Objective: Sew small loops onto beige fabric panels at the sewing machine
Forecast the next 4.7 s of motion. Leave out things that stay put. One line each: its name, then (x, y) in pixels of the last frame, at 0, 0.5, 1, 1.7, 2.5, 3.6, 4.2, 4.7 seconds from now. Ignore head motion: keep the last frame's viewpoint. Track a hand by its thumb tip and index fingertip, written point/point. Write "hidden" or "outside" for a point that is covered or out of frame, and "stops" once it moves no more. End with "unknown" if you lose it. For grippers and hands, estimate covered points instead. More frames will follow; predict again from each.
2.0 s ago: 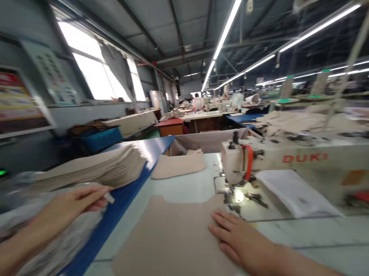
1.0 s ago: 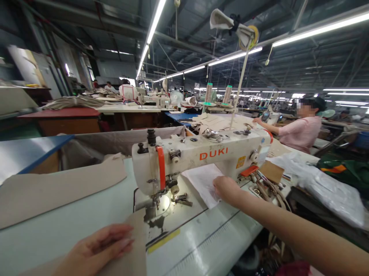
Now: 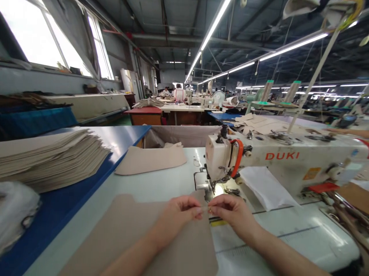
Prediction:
beige fabric panel: (144, 239) (144, 239) (144, 239) (144, 239) (144, 239) (144, 239) (154, 240) (158, 247)
small beige fabric loop strip: (204, 209) (204, 208) (197, 203) (197, 210) (200, 208) (202, 210) (207, 209) (208, 206)
small metal ring: (209, 209) (205, 208) (202, 203) (198, 210) (202, 207) (200, 210) (203, 210) hidden
left hand: (204, 211)/(201, 212) (205, 209)/(201, 209) (199, 197)/(198, 199) (198, 210)/(197, 213) (202, 208)/(196, 207) (201, 211)/(196, 214) (198, 220)/(199, 199) (207, 209)/(208, 213)
right hand: (208, 211)/(209, 207) (207, 207)/(206, 204) (201, 203)/(202, 202) (201, 217)/(202, 213) (204, 210)/(204, 215) (208, 213)/(208, 218) (214, 213)/(212, 214) (209, 209)/(211, 211)

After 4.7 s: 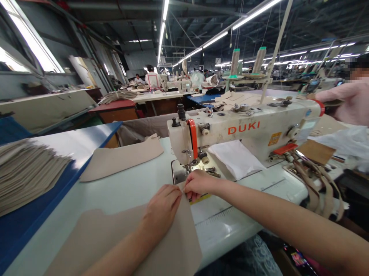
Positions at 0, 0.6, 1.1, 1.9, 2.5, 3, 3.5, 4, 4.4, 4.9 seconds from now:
beige fabric panel: (128, 244) (130, 245) (131, 239) (130, 235) (131, 237) (130, 240) (136, 232) (145, 219) (144, 221) (146, 218)
small beige fabric loop strip: (183, 191) (192, 198) (187, 194) (187, 194) (187, 193) (185, 192) (188, 187) (192, 182) stops
left hand: (180, 194)/(183, 198) (181, 193)/(185, 197) (182, 192)/(184, 198) (185, 192)/(186, 197) (185, 192)/(186, 197) (184, 194)/(188, 195) (187, 187)/(190, 189) (190, 181)/(192, 184) stops
right hand: (186, 193)/(186, 195) (198, 200)/(198, 204) (188, 212)/(189, 212) (188, 212)/(189, 214) (188, 213)/(189, 214) (188, 206)/(189, 206) (191, 201)/(192, 200) (194, 193)/(195, 193) (193, 191)/(196, 193) (193, 196)/(195, 196)

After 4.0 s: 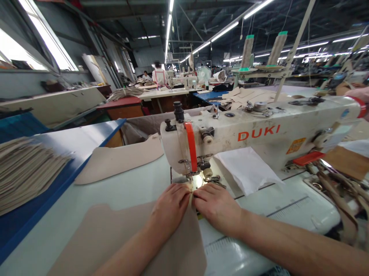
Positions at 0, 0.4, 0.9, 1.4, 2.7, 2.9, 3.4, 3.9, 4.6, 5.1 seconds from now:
beige fabric panel: (134, 240) (133, 242) (135, 239) (133, 237) (138, 231) (139, 232) (136, 237) (133, 240) (141, 224) (137, 232)
left hand: (190, 193)/(192, 196) (187, 192)/(190, 195) (188, 192)/(191, 193) (188, 191)/(191, 193) (191, 193)/(191, 197) (192, 194)/(191, 197) (193, 195)/(192, 197) (190, 193)/(193, 193) (189, 185)/(193, 185) (188, 185)/(192, 185)
right hand: (195, 207)/(196, 207) (193, 205)/(196, 206) (193, 211)/(196, 211) (193, 214)/(195, 212) (192, 213)/(195, 212) (193, 213)/(195, 212) (193, 211)/(195, 210) (194, 208)/(195, 207) (195, 199)/(194, 197) (195, 201)/(194, 199)

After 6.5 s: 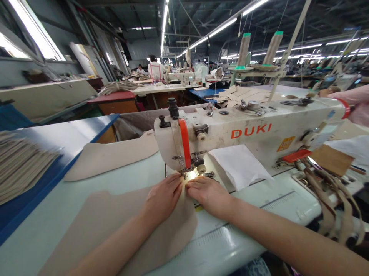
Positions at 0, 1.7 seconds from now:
beige fabric panel: (127, 228) (80, 117)
left hand: (182, 184)/(185, 179) (56, 153)/(72, 135)
right hand: (189, 197)/(189, 196) (239, 169)/(236, 159)

